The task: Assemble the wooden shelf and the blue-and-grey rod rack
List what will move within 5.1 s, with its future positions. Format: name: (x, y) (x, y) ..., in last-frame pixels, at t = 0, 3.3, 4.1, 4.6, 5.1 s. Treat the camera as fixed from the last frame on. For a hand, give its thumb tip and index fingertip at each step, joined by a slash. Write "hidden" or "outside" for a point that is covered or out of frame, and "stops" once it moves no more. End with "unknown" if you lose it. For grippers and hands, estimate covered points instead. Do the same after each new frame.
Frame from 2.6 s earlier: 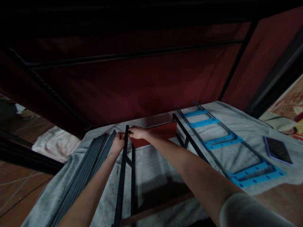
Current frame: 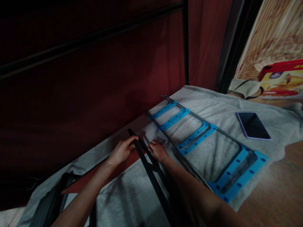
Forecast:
small metal screw: hidden outside outside (135, 178) (148, 138)
left hand: (134, 146)/(138, 140) outside outside (130, 184)/(133, 177) (130, 146)/(131, 137)

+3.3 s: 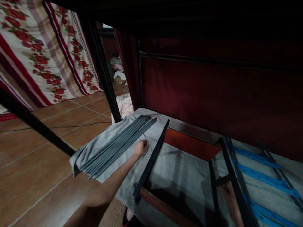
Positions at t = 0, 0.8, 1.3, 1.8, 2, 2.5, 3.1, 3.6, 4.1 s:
small metal screw: (148, 146) (208, 151) (253, 180) (242, 161) hidden hidden hidden hidden hidden
left hand: (150, 142)/(148, 139) (207, 153)/(205, 154) (251, 178)/(251, 177) (221, 148)/(225, 144) (220, 147)/(223, 145) (220, 148)/(221, 144) (220, 148)/(221, 144) (219, 148)/(221, 144) (219, 148)/(222, 148)

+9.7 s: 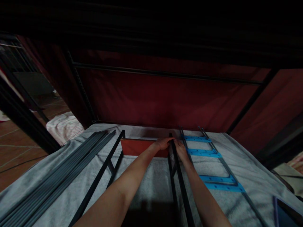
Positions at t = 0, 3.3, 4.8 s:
left hand: (170, 144)/(174, 139) (165, 148)/(170, 139) (164, 149)/(172, 143)

